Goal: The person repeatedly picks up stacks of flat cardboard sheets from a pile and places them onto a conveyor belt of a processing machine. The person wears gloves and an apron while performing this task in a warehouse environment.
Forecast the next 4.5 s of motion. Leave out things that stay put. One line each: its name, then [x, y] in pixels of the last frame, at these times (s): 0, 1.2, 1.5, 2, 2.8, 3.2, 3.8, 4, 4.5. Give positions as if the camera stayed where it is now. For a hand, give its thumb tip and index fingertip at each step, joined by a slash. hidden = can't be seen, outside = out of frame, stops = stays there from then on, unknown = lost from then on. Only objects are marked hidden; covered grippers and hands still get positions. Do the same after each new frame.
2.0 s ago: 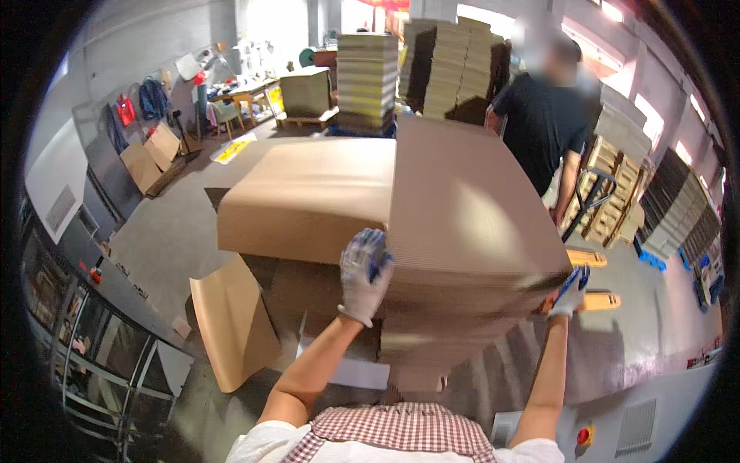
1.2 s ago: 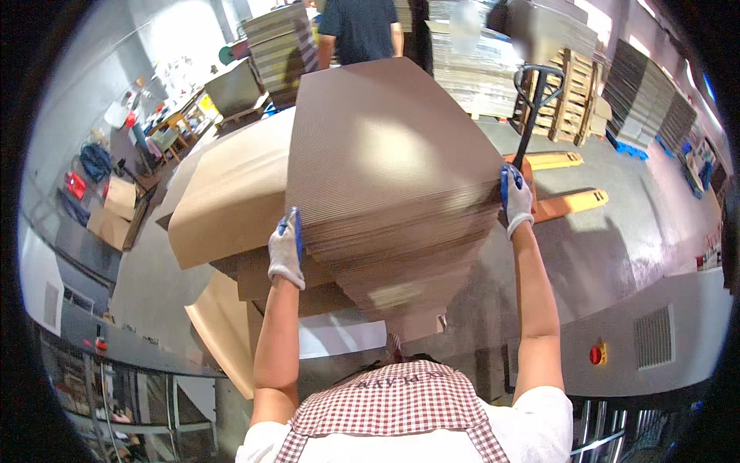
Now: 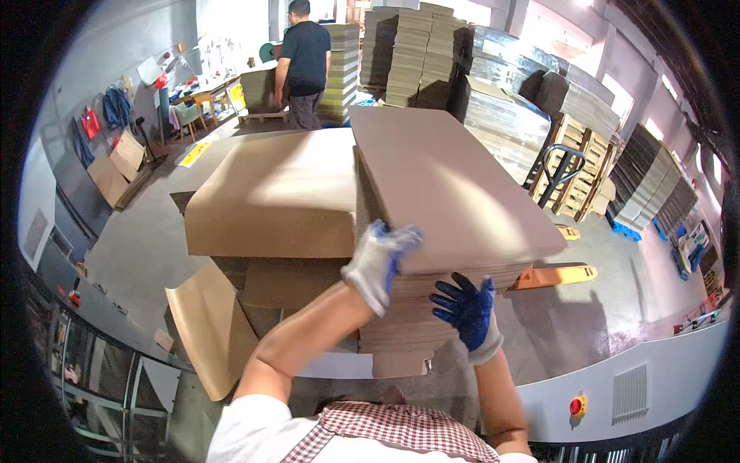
stack of brown corrugated cardboard sheets: [445, 185] [455, 267] [486, 339] outside hidden hidden hidden hidden hidden
left hand: [402, 234]/[404, 225] [344, 202]/[356, 199] [321, 260]/[325, 252] outside/[397, 450] unknown
right hand: [494, 278]/[460, 281] [536, 406]/[529, 400] [535, 455]/[537, 441] unknown

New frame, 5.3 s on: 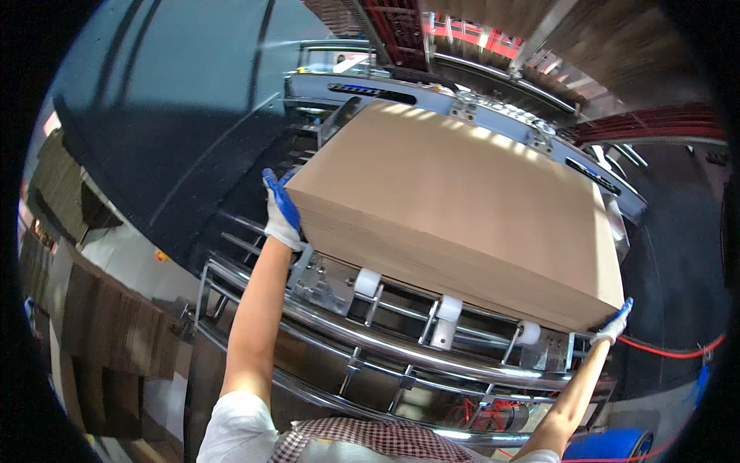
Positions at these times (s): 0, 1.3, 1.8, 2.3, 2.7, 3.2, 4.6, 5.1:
left hand: [268, 170]/[307, 165] [304, 191]/[297, 179] [313, 426]/[315, 415] [209, 440]/[205, 430] [161, 420]/[159, 412] [90, 369]/[89, 369] [74, 358]/[75, 354] [66, 345]/[69, 344]
right hand: [631, 303]/[623, 300] [627, 295]/[625, 288] [413, 333]/[406, 313] [177, 393]/[177, 395] [129, 376]/[128, 373] [90, 349]/[85, 339] [81, 268]/[84, 249] [78, 269]/[79, 249]

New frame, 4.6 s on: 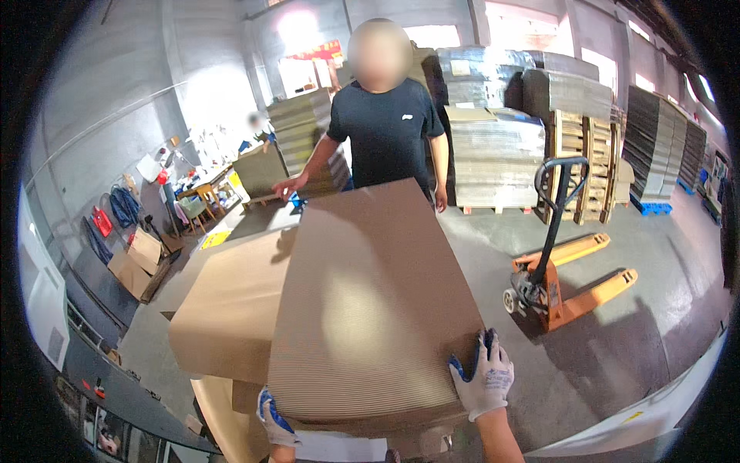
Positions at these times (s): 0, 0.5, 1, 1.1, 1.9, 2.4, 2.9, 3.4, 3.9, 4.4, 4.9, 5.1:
stack of brown corrugated cardboard sheets: [370, 295] [374, 298] [373, 298] [377, 296] [382, 303] [386, 298] [376, 299] [381, 302] [382, 301] [363, 298] [386, 303] [381, 299]
left hand: [266, 400]/[272, 388] [271, 400]/[276, 386] [266, 408]/[263, 396] [265, 396]/[269, 383] [270, 391]/[273, 381] [265, 385]/[262, 372] [275, 396]/[266, 378] [257, 385]/[265, 374] [252, 382]/[259, 372] stops
right hand: [451, 366]/[485, 337] [448, 372]/[483, 339] [446, 367]/[480, 336] [447, 365]/[481, 336] [440, 362]/[475, 333] [434, 358]/[464, 331] [598, 268]/[627, 261] [462, 370]/[485, 348] [465, 368]/[486, 346] [614, 277]/[644, 270] [464, 367]/[487, 339] [463, 366]/[484, 341]

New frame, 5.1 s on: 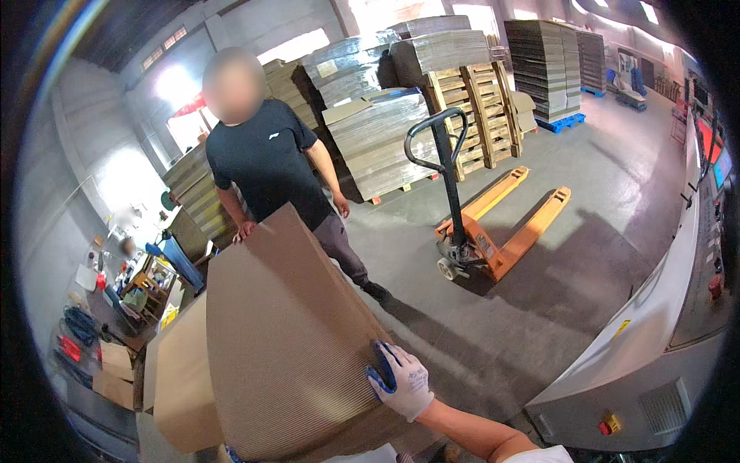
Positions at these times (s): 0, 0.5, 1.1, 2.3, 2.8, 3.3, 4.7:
stack of brown corrugated cardboard sheets: [283, 333] [280, 335] [278, 349] [285, 347] [278, 361] [277, 355] [267, 360]
left hand: [227, 444]/[230, 434] [231, 444]/[235, 434] [237, 445]/[239, 433] [238, 437]/[243, 430] [241, 435]/[244, 424] [245, 443]/[254, 434] [212, 431]/[224, 429]
right hand: [369, 375]/[381, 345] [374, 370]/[383, 342] [382, 356]/[386, 334] [418, 359]/[422, 334] [420, 353]/[426, 332] [453, 323]/[450, 311] [455, 322]/[453, 310]

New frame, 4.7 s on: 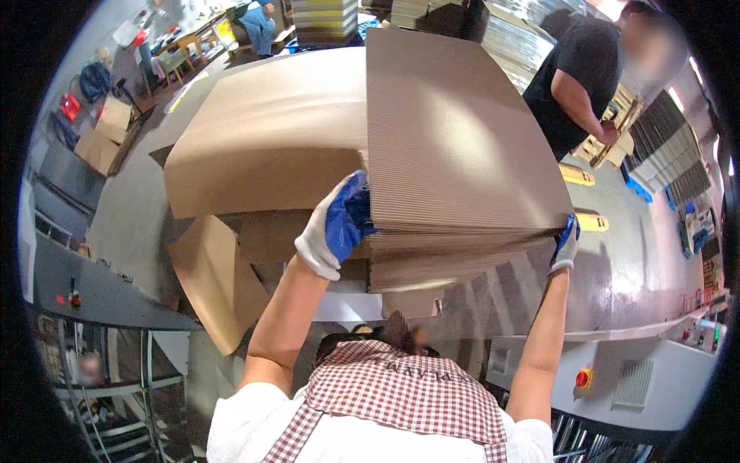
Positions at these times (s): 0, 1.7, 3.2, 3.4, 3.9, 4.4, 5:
stack of brown corrugated cardboard sheets: [451, 139] [496, 254] hidden hidden hidden hidden hidden
left hand: [350, 176]/[375, 180] [360, 151]/[373, 147] outside outside unknown
right hand: [573, 220]/[569, 213] [552, 435]/[552, 415] unknown

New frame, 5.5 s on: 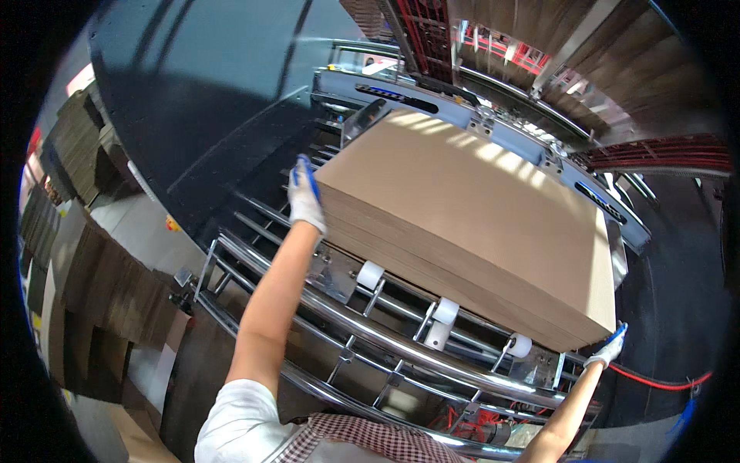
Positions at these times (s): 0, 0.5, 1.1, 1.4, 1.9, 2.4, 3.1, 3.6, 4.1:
stack of brown corrugated cardboard sheets: [474, 208] [470, 206] [474, 205] [472, 206] [488, 199] [456, 214] [456, 214] hidden hidden
left hand: [305, 160]/[313, 160] [284, 160]/[325, 161] [299, 164]/[313, 163] [295, 169]/[308, 165] [366, 188]/[355, 159] [381, 226]/[367, 199] outside [132, 367]/[142, 364] [72, 314]/[69, 315]
right hand: [624, 323]/[617, 318] [620, 327]/[613, 318] [618, 328]/[619, 327] [614, 334]/[615, 329] [579, 300]/[600, 290] [581, 299]/[592, 294] [234, 353]/[232, 336] [149, 334]/[147, 328] [85, 278]/[86, 285]

